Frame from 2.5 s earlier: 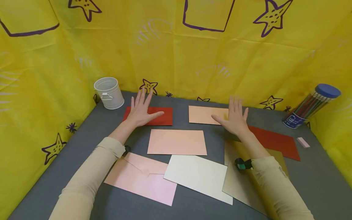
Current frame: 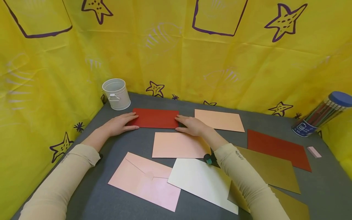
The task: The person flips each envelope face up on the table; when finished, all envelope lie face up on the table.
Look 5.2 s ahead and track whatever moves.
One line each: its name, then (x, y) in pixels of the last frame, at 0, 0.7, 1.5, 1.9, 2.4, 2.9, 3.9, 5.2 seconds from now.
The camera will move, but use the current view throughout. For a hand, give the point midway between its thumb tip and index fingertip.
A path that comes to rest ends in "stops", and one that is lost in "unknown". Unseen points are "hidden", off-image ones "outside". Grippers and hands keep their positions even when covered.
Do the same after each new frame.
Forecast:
red envelope: (154, 119) (155, 114) (155, 111) stops
left hand: (135, 122) (131, 117) (131, 111) (129, 113) (130, 110) (129, 110) (130, 111) (170, 117)
right hand: (173, 124) (175, 118) (175, 114) (174, 116) (173, 115) (173, 116) (173, 117) (212, 115)

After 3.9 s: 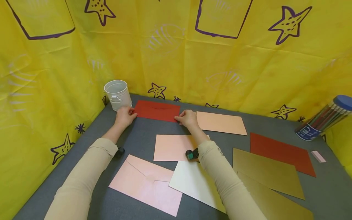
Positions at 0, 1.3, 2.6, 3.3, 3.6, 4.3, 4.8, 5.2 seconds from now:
left hand: (132, 112) (172, 119) (200, 124) (199, 125) (199, 124) (198, 118) (192, 114) (191, 122)
right hand: (175, 119) (214, 118) (239, 129) (239, 129) (239, 129) (242, 127) (240, 126) (236, 130)

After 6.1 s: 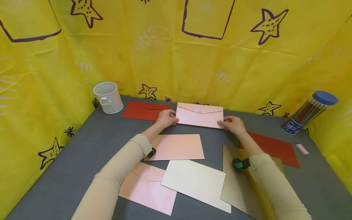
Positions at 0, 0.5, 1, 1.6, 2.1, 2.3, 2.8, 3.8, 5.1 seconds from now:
dark red envelope: (272, 149) (272, 149) (272, 149) (272, 149) (272, 149) (272, 149) (272, 149) (272, 149) (266, 144)
left hand: (175, 117) (174, 117) (174, 119) (174, 118) (174, 118) (174, 118) (174, 118) (176, 119) (239, 144)
right hand: (220, 122) (217, 122) (217, 123) (217, 123) (217, 124) (217, 124) (218, 124) (230, 126) (281, 151)

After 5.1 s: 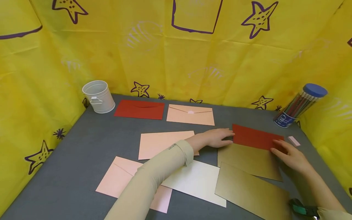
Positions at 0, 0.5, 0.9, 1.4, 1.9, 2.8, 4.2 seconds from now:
dark red envelope: (259, 138) (249, 135) (245, 134) (244, 134) (244, 134) (249, 130) (249, 128)
left hand: (232, 139) (228, 138) (225, 135) (225, 134) (224, 135) (229, 129) (218, 128)
right hand: (273, 145) (265, 142) (263, 143) (266, 144) (265, 146) (277, 138) (268, 139)

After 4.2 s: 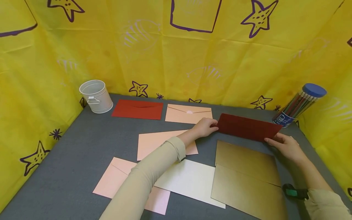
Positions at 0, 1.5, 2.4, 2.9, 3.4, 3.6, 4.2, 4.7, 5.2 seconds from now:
dark red envelope: (248, 128) (241, 121) stops
left hand: (217, 129) (220, 127) (220, 127) (202, 127) (175, 136) (163, 143) (146, 149) stops
right hand: (267, 139) (265, 128) (262, 127) (240, 120) (205, 133) (196, 140) (188, 145) stops

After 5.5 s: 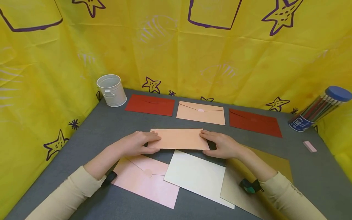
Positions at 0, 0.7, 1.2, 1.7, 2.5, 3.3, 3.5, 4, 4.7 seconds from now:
peach-pink envelope: (178, 139) (180, 134) (178, 133) (169, 128) (140, 128) stops
left hand: (157, 146) (153, 136) (148, 135) (139, 131) (111, 125) (111, 126) (111, 127) (113, 126) (168, 158)
right hand: (200, 144) (204, 141) (203, 142) (191, 141) (162, 140) (162, 138) (162, 138) (164, 139) (193, 155)

